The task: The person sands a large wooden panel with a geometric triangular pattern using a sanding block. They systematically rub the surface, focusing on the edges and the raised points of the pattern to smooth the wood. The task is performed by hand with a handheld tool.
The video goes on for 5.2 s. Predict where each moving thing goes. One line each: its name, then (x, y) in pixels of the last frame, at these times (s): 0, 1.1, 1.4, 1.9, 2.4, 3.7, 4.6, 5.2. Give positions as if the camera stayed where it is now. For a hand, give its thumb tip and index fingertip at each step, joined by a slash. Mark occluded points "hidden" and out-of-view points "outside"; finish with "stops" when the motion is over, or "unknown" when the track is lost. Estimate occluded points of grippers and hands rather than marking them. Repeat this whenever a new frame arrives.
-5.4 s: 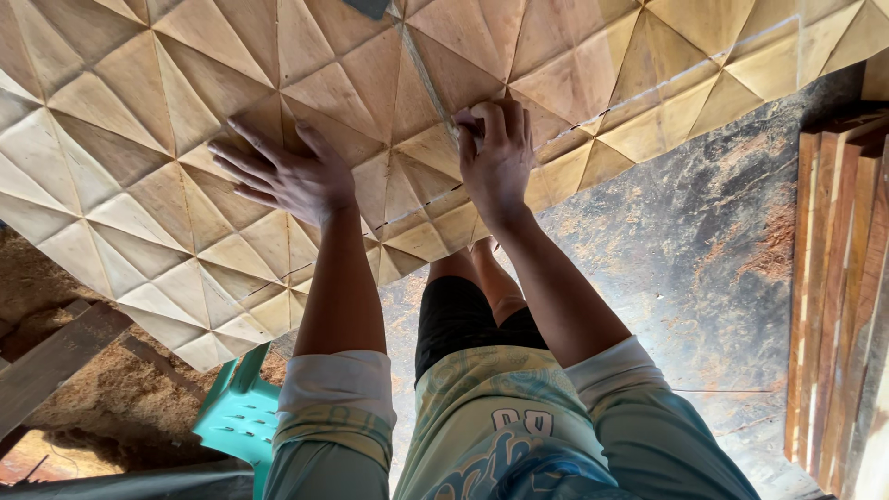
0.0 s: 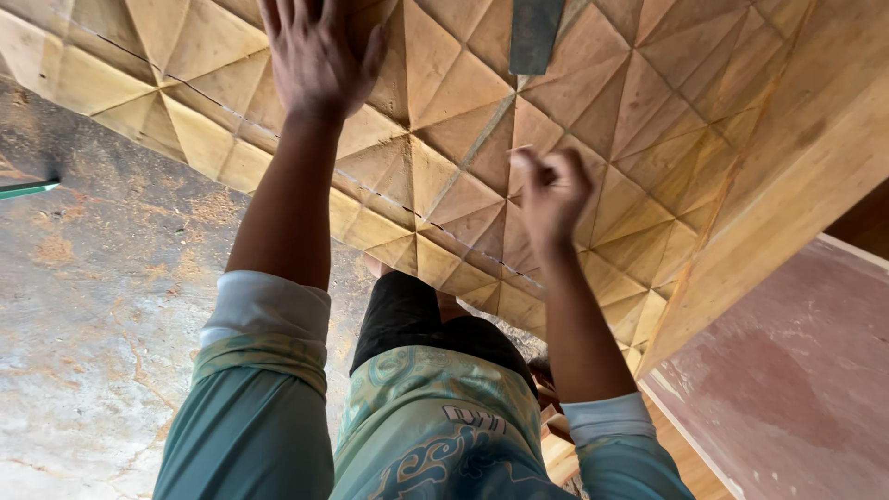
small reddish-brown sandpaper piece: (522, 154) (464, 160) (482, 156) (486, 169) (489, 189) (468, 173) (482, 181) (492, 200)
right hand: (511, 154)/(533, 175) (457, 233)/(479, 180) (462, 198)/(479, 166) (489, 196)/(489, 168) (494, 207)/(488, 185) (488, 195)/(477, 175) (481, 195)/(489, 173) (486, 210)/(487, 190)

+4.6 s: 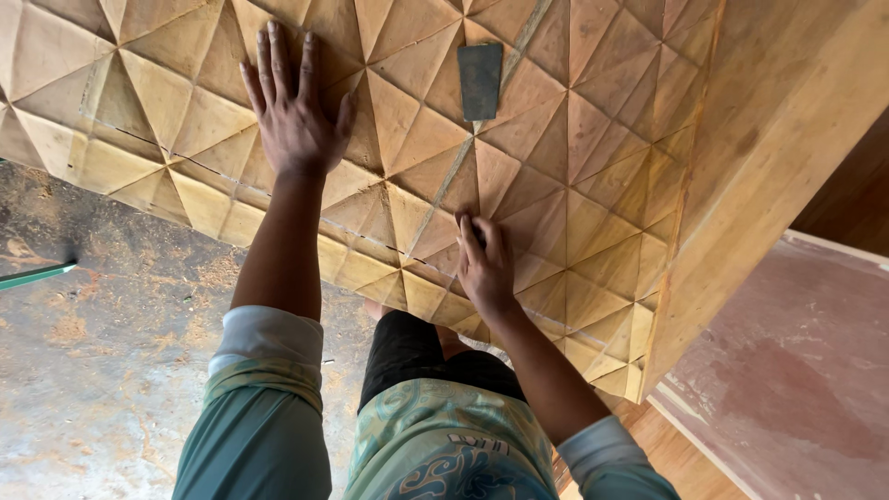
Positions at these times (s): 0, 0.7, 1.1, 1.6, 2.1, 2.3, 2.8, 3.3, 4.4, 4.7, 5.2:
small reddish-brown sandpaper piece: (463, 218) (473, 234) (457, 239) (459, 253) (457, 235) (435, 260) (442, 258) (450, 256) hidden hidden hidden
left hand: (354, 90)/(306, 27) (352, 86)/(301, 23) (360, 89)/(305, 17) (356, 108)/(298, 43) (348, 105)/(292, 30) (345, 108)/(286, 32) (350, 114)/(296, 42) (364, 112)/(312, 50) (438, 200)/(434, 164) (433, 206)/(434, 162) (434, 213)/(440, 163)
right hand: (463, 232)/(467, 210) (470, 244)/(467, 226) (441, 254)/(453, 236) (428, 270)/(450, 247) (411, 263)/(442, 242) (407, 264)/(437, 241) (413, 255)/(442, 233) (420, 269)/(449, 246) (437, 256)/(451, 228) (437, 264)/(447, 233) (430, 270)/(443, 239)

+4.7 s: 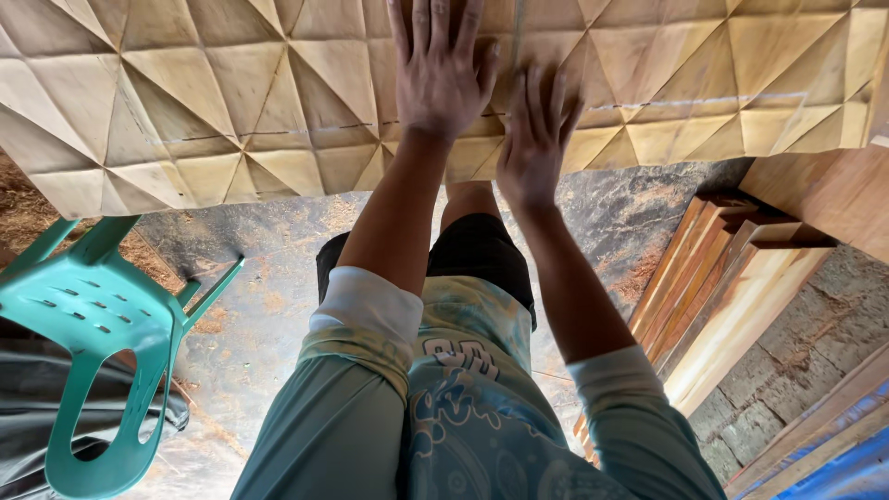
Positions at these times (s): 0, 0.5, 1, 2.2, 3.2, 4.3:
small reddish-brown sandpaper piece: hidden hidden hidden (531, 81) hidden (510, 124)
left hand: (494, 38)/outside (497, 47)/outside (464, 50)/outside (475, 66)/outside (471, 72)/outside (446, 111)/(437, 43)
right hand: (522, 108)/(523, 65) (516, 118)/(520, 74) (465, 109)/(489, 65) (530, 120)/(533, 80) (496, 129)/(502, 103) (501, 139)/(506, 113)

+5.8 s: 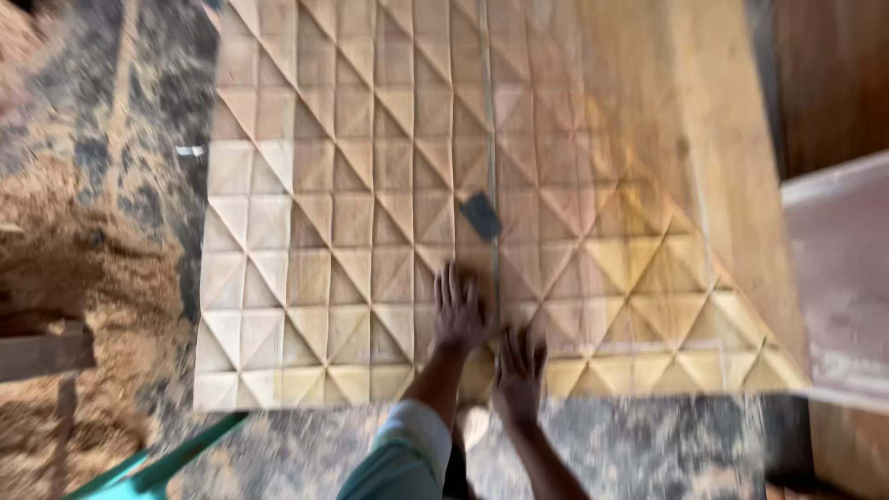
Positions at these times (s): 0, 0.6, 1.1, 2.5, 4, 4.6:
left hand: (488, 305)/(471, 275) (491, 284)/(468, 251) (492, 280)/(471, 246) (495, 278)/(475, 245) (488, 286)/(468, 248) (492, 277)/(470, 243)
right hand: (499, 355)/(500, 335) (507, 330)/(508, 305) (506, 329)/(511, 303) (518, 324)/(528, 298) (500, 335)/(500, 309) (509, 324)/(504, 299)

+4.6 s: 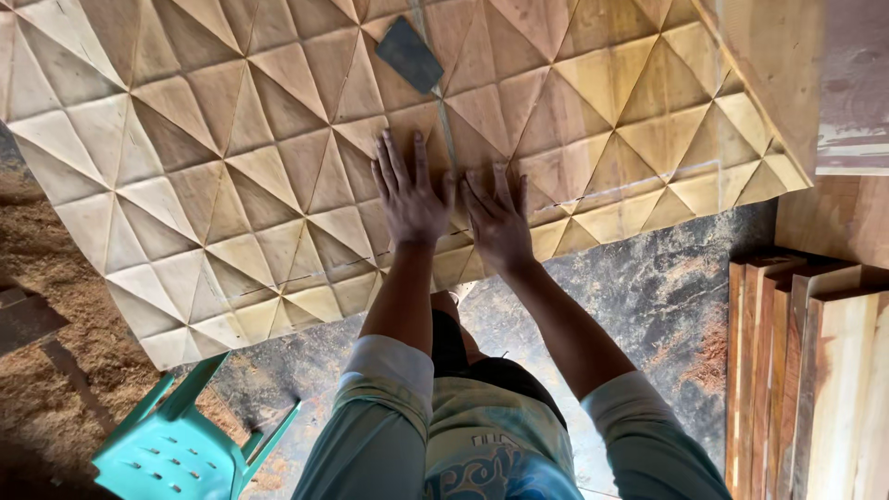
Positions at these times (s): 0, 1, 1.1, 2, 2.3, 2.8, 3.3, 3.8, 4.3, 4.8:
right hand: (477, 224)/(468, 196) (478, 224)/(476, 192) (475, 233)/(473, 198) (473, 243)/(467, 210) (474, 235)/(467, 206) (475, 234)/(468, 203) (473, 225)/(469, 201) (476, 218)/(471, 188) stops

